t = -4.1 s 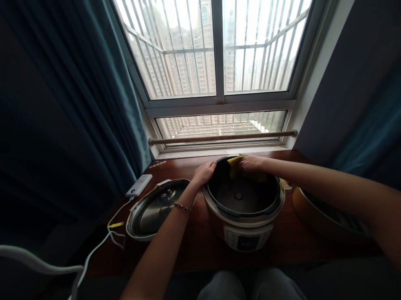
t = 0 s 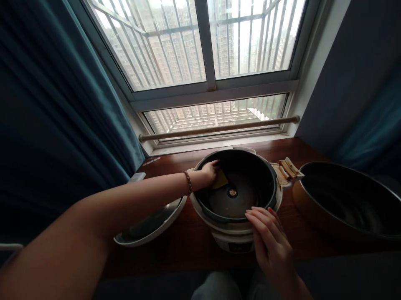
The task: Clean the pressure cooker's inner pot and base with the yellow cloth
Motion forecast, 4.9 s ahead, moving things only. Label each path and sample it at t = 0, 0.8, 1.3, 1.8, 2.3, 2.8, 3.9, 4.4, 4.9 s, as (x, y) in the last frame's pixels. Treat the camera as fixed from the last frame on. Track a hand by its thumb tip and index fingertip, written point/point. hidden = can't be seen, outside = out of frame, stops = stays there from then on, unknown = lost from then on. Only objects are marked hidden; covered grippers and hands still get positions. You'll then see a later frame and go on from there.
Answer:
yellow cloth: hidden hidden (227, 208) (222, 207) (217, 205) (225, 211) (220, 181) (233, 180) (246, 179)
right hand: (257, 231)/(247, 217) (257, 231)/(246, 217) (256, 231)/(247, 218) (257, 231)/(246, 217) (257, 231)/(246, 218) (242, 205)/(236, 207) (225, 184)/(222, 181) unknown

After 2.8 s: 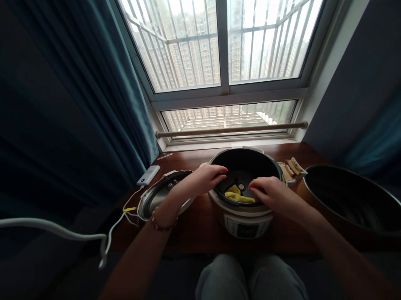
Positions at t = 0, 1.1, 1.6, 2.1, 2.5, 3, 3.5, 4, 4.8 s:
yellow cloth: (238, 195) (231, 174) (243, 174) (254, 174) (251, 169) (265, 185) (261, 151) (259, 195) (224, 233)
left hand: (227, 178)/(232, 175) (225, 209)/(233, 199) (225, 209)/(233, 198) (225, 209)/(233, 198) (226, 209)/(233, 198) (225, 209)/(233, 198) (226, 209)/(233, 198) (227, 210)/(235, 200) (196, 233)/(201, 214)
right hand: (252, 190)/(247, 193) (235, 177)/(232, 175) unknown

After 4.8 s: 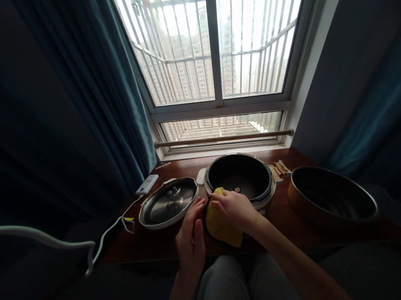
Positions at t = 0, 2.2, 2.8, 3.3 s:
yellow cloth: (222, 222) (211, 178) (236, 212) (260, 212)
left hand: (199, 222)/(203, 207) (213, 168)/(220, 160) (221, 206)/(223, 187) (286, 207)/(287, 195)
right hand: (216, 199)/(213, 195) (250, 196)/(248, 198) (278, 201)/(270, 196) (296, 228)/(289, 225)

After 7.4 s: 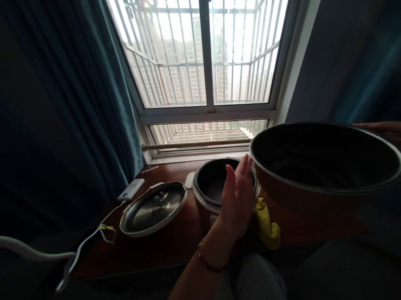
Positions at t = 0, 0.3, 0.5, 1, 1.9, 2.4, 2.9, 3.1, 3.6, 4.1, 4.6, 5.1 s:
yellow cloth: (267, 225) (267, 225) (267, 225) (267, 225) (267, 225) (267, 225) (267, 225) (267, 225) (267, 225) (267, 225) (268, 225) (280, 218)
black-lined copper inner pot: (323, 167) (247, 156) (230, 157) (227, 168) (227, 179) (226, 180) (226, 180) (225, 180) (225, 180) (226, 176) stops
left hand: (227, 161)/(255, 151) (156, 155)/(194, 139) (153, 155)/(187, 144) (163, 167)/(188, 158) (179, 186)/(194, 175) (182, 189)/(194, 178) (186, 188)/(193, 179) (179, 188)/(182, 180) (186, 184)/(184, 179) (191, 184)/(186, 179) (207, 248)/(194, 230) (217, 254)/(208, 232)

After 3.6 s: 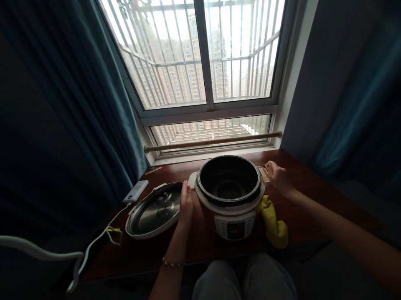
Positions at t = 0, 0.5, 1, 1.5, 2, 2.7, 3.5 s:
yellow cloth: (274, 223) (274, 223) (275, 224) (287, 217) (307, 215) (301, 222) (297, 219)
left hand: (189, 185)/(187, 180) (193, 185)/(188, 179) (213, 250)/(199, 232) (224, 255)/(214, 233) stops
right hand: (267, 165)/(266, 165) (263, 157)/(262, 160) (267, 205)/(273, 202) (283, 192)/(284, 187) (293, 224)/(285, 213) (298, 214)/(294, 209) (287, 203)/(287, 198)

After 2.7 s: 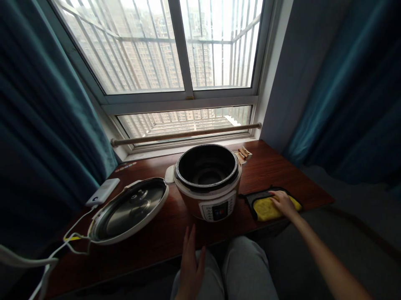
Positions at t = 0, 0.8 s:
right hand: (271, 199)/(269, 194) (262, 190)/(263, 185)

